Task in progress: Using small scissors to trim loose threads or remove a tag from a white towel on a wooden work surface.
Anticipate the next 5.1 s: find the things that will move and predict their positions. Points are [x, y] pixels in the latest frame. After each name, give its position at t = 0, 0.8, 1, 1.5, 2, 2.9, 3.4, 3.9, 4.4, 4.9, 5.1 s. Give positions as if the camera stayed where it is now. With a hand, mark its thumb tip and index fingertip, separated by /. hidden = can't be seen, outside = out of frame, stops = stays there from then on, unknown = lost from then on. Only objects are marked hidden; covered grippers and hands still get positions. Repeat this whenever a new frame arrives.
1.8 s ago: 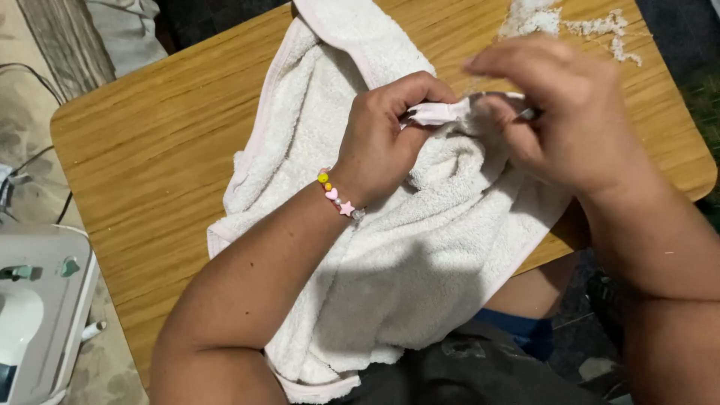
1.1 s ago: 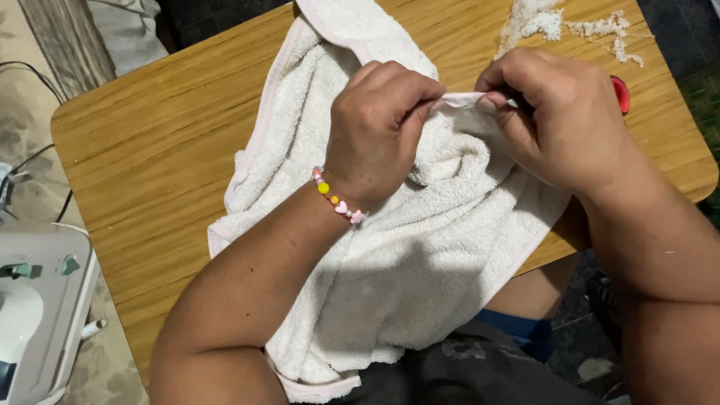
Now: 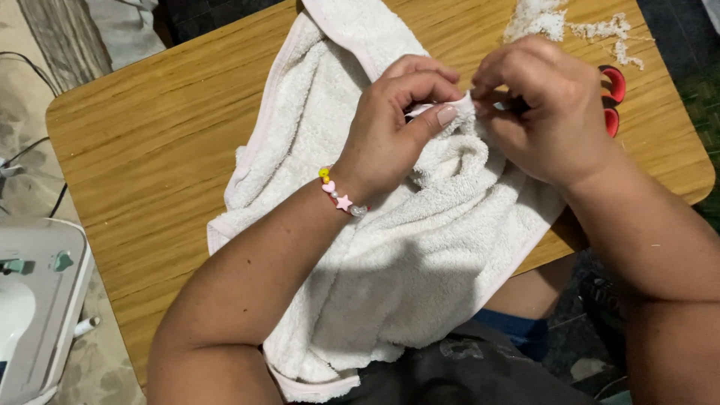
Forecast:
red and black scissors: [605, 99] [595, 55] [594, 54] [589, 56] [591, 55] [602, 51] [607, 68] [601, 53] [616, 52] [603, 59] [608, 71]
right hand: [488, 98]/[483, 94] [463, 120]/[465, 108] [459, 139]/[466, 116] [466, 124]/[472, 114] [463, 116]/[472, 97] [465, 113]/[481, 95] [480, 96]/[481, 103] [465, 112]/[477, 100] [510, 81]/[511, 84] [467, 105]/[482, 100] [497, 95]/[487, 108]

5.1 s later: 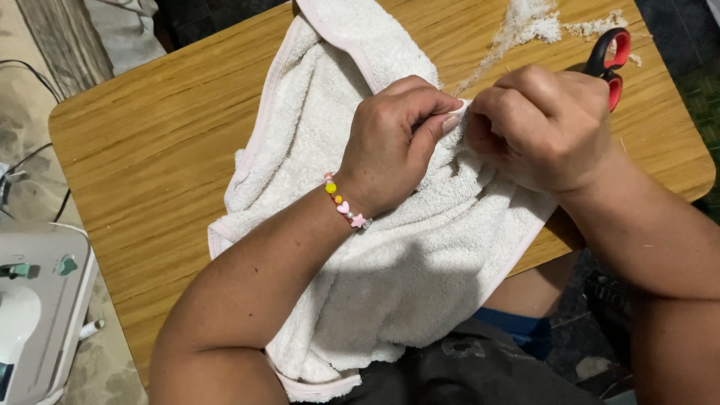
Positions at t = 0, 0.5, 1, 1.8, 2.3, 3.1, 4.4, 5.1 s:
red and black scissors: [604, 70] [611, 49] [602, 71] [648, 66] [629, 133] [632, 85] [628, 110] [623, 110]
left hand: [455, 115]/[458, 115] [450, 107]/[459, 104] [453, 112]/[462, 112] [434, 96]/[445, 98] [434, 98]/[443, 96] [441, 101]/[448, 99] [447, 105]/[456, 99] [450, 109]/[456, 101]
right hand: [494, 95]/[485, 108] [483, 81]/[490, 73] [483, 93]/[481, 103] [488, 72]/[464, 57] [472, 104]/[475, 92] [476, 98]/[497, 112] [459, 105]/[484, 100] [458, 102]/[481, 104]

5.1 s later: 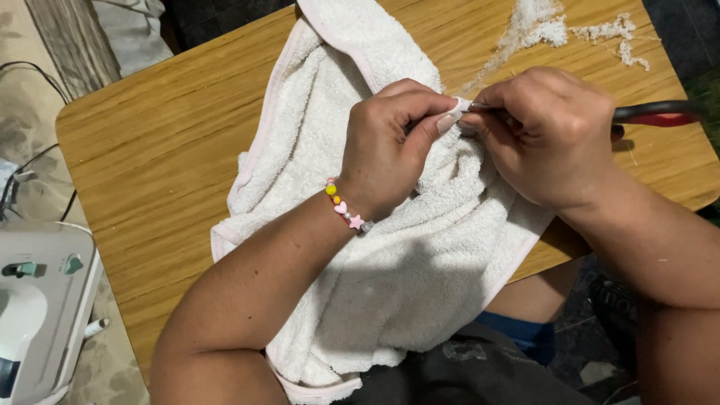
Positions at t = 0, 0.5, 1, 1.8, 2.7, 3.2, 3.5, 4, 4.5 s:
red and black scissors: [628, 116] [626, 111] [633, 121] [634, 127] [634, 116] [635, 123] [631, 117] [661, 101] [633, 80]
right hand: [460, 106]/[484, 108] [469, 103]/[484, 113] [454, 109]/[492, 108] [454, 108]/[493, 109] [454, 111]/[495, 109] [456, 106]/[496, 110] [457, 107]/[489, 109] [480, 99]/[507, 89] [465, 123]/[477, 102]

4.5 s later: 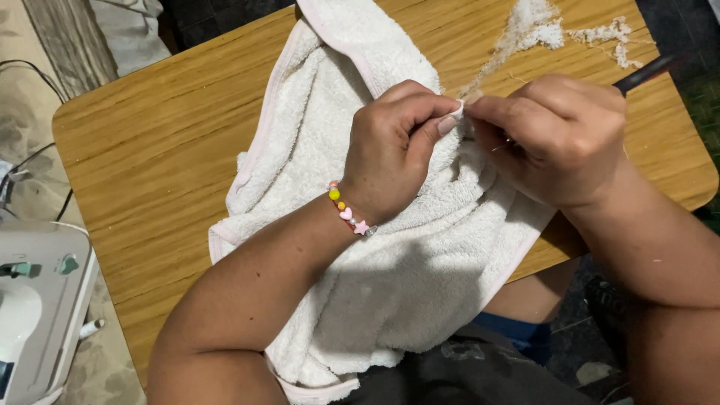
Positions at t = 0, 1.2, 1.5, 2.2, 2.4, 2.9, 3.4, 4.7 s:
red and black scissors: [630, 82] [627, 81] [629, 79] [644, 113] [643, 123] [631, 98] [641, 147] [615, 99]
left hand: [451, 114]/[459, 111] [459, 119]/[465, 116] [455, 119]/[467, 111] [435, 101]/[448, 94] [440, 101]/[450, 95] [452, 114]/[463, 105] [443, 104]/[454, 100] [447, 110]/[458, 100]
right hand: [464, 124]/[475, 103] [483, 104]/[487, 107] [487, 102]/[491, 106] [488, 97]/[488, 74] [485, 106]/[488, 76] [469, 108]/[486, 105] [536, 88]/[527, 31] [479, 117]/[487, 128]

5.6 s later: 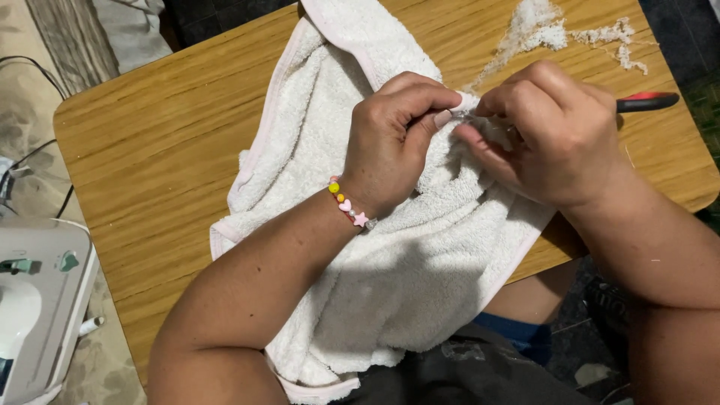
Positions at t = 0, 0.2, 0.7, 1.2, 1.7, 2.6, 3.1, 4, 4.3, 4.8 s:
red and black scissors: [630, 104] [633, 97] [673, 103] [625, 107] [662, 130] [631, 120] [633, 122] [623, 124] [618, 112] [645, 78]
right hand: [451, 125]/[493, 105] [475, 105]/[502, 106] [493, 97]/[525, 66] [485, 104]/[495, 105] [535, 42]/[555, 12] [460, 106]/[491, 114] [458, 104]/[498, 112] [459, 100]/[494, 114] [452, 117]/[480, 114] [496, 91]/[496, 76]

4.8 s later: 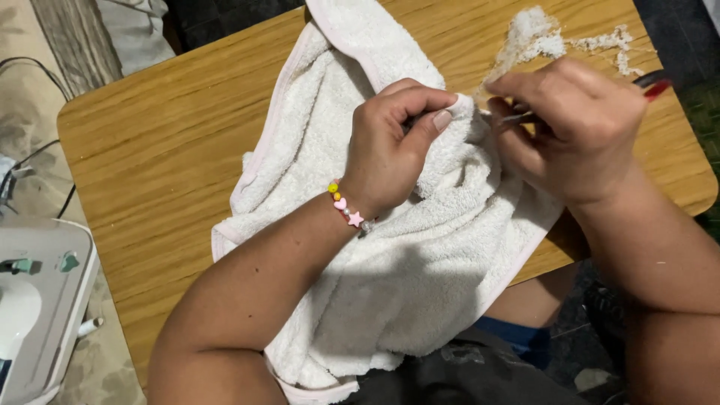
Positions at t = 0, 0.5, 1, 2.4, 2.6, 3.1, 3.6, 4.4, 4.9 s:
red and black scissors: [644, 85] [625, 88] [658, 80] [613, 80] [605, 83] [634, 74] [635, 124] [633, 137] [629, 142]
left hand: [449, 112]/[459, 101] [450, 117]/[463, 108] [452, 118]/[466, 109] [448, 116]/[462, 109] [467, 123]/[463, 119] [454, 114]/[461, 115] [451, 109]/[454, 110] [453, 111]/[456, 112] [453, 115]/[456, 112]
right hand: [497, 96]/[497, 82] [462, 137]/[478, 100] [515, 94]/[519, 88] [472, 108]/[485, 104] [471, 111]/[487, 107] [502, 78]/[508, 86] [468, 112]/[489, 109] [468, 104]/[493, 116] [468, 104]/[494, 121]

